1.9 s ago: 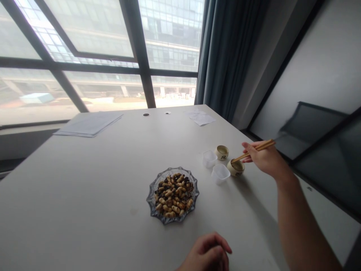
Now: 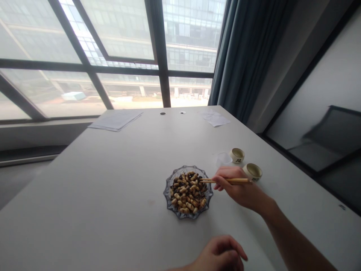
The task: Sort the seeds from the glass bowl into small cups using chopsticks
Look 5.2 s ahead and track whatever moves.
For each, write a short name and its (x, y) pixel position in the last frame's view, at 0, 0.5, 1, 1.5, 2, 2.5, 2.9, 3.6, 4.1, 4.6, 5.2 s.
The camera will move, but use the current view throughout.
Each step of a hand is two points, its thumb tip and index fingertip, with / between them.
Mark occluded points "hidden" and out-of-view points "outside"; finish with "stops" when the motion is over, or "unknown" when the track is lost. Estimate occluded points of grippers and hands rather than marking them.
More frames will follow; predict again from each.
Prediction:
pair of wooden chopsticks: (227, 181) (225, 181) (250, 178) (250, 175) (235, 177) (241, 175) (235, 177) (300, 159) (287, 155) (233, 177) (224, 180)
small dark seed: hidden hidden hidden (216, 190) (216, 190) (216, 190) (217, 189) (257, 165) hidden hidden hidden
right hand: (211, 177)/(217, 191) (210, 177)/(216, 191) (228, 170)/(231, 187) (231, 170)/(238, 185) (220, 174)/(231, 186) (225, 171)/(234, 183) (221, 173)/(234, 184) (276, 147)/(278, 157) (268, 144)/(270, 153) (216, 172)/(221, 186) (210, 176)/(215, 190)

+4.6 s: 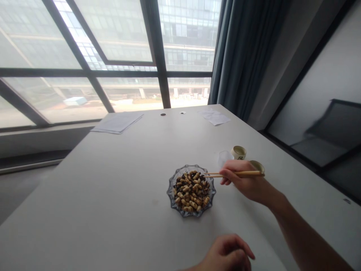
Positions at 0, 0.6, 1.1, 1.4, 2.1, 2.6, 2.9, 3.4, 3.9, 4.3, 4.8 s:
pair of wooden chopsticks: (235, 174) (226, 177) (227, 178) (269, 173) (277, 153) (248, 175) (231, 179) (229, 178) (271, 172) (302, 159) (277, 155)
left hand: (246, 253)/(249, 258) (246, 253)/(250, 261) (248, 255)/(250, 261) (249, 256)/(249, 259) (247, 252)/(247, 256) (246, 253)/(248, 257) (250, 257)/(248, 257) (249, 255)/(247, 256) (248, 254)/(247, 256) (250, 254)/(246, 254) (247, 252)/(244, 253)
right hand: (217, 169)/(223, 183) (212, 173)/(218, 187) (213, 173)/(220, 189) (245, 165)/(245, 176) (262, 144)/(265, 152) (230, 170)/(234, 183) (215, 177)/(224, 190) (214, 174)/(222, 189) (250, 164)/(247, 178) (274, 151)/(276, 162) (262, 148)/(265, 157)

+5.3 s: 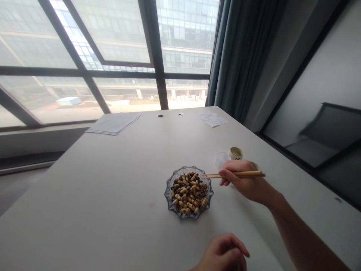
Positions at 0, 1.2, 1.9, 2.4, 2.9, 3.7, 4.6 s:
pair of wooden chopsticks: (233, 175) (228, 178) (222, 179) (221, 179) (221, 179) (271, 156) (219, 178)
right hand: (219, 171)/(223, 185) (214, 174)/(221, 189) (208, 177)/(215, 190) (208, 177)/(215, 189) (209, 175)/(213, 189) (255, 151)/(260, 158) (208, 175)/(209, 185)

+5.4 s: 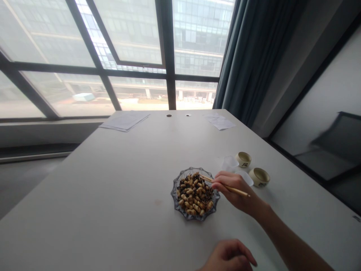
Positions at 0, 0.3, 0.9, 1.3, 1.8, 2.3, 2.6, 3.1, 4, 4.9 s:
pair of wooden chopsticks: (226, 187) (225, 187) (319, 171) (283, 162) (267, 168) (230, 180) (230, 182) (235, 186) (230, 185) (269, 180)
left hand: (250, 260)/(252, 268) (251, 261)/(251, 267) (253, 263)/(249, 264) (249, 258)/(246, 261) (248, 257)/(247, 263) (247, 258)/(249, 266) (247, 259)/(249, 265) stops
right hand: (212, 185)/(213, 192) (212, 184)/(215, 193) (287, 159)/(286, 167) (267, 153)/(271, 162) (253, 158)/(249, 170) (217, 177)/(220, 190) (217, 178)/(219, 190) (219, 182)/(225, 194) (215, 184)/(220, 194) (248, 171)/(248, 184)

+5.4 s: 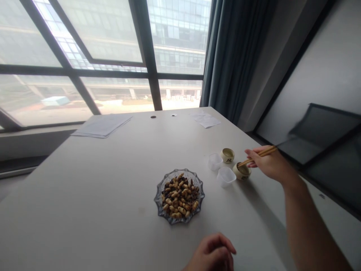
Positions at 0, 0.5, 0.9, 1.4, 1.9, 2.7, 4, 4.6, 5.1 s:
pair of wooden chopsticks: (257, 157) (241, 171) (216, 182) (212, 183) (212, 184) (210, 185) (259, 156) (215, 180) (207, 184)
right hand: (242, 150)/(247, 157) (225, 163)/(224, 176) (201, 178)/(208, 194) (197, 180)/(203, 193) (200, 177)/(206, 194) (196, 181)/(202, 195) (244, 150)/(247, 157) (202, 173)/(203, 187) (196, 178)/(198, 191)

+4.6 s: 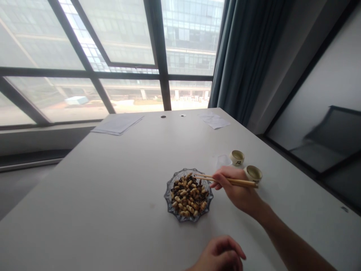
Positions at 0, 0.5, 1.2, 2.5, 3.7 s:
pair of wooden chopsticks: (226, 181) (217, 184) (285, 164) (219, 180) (284, 170)
right hand: (213, 173)/(213, 187) (206, 178)/(207, 190) (262, 152)/(261, 161) (208, 176)/(210, 188) (259, 159)/(255, 168)

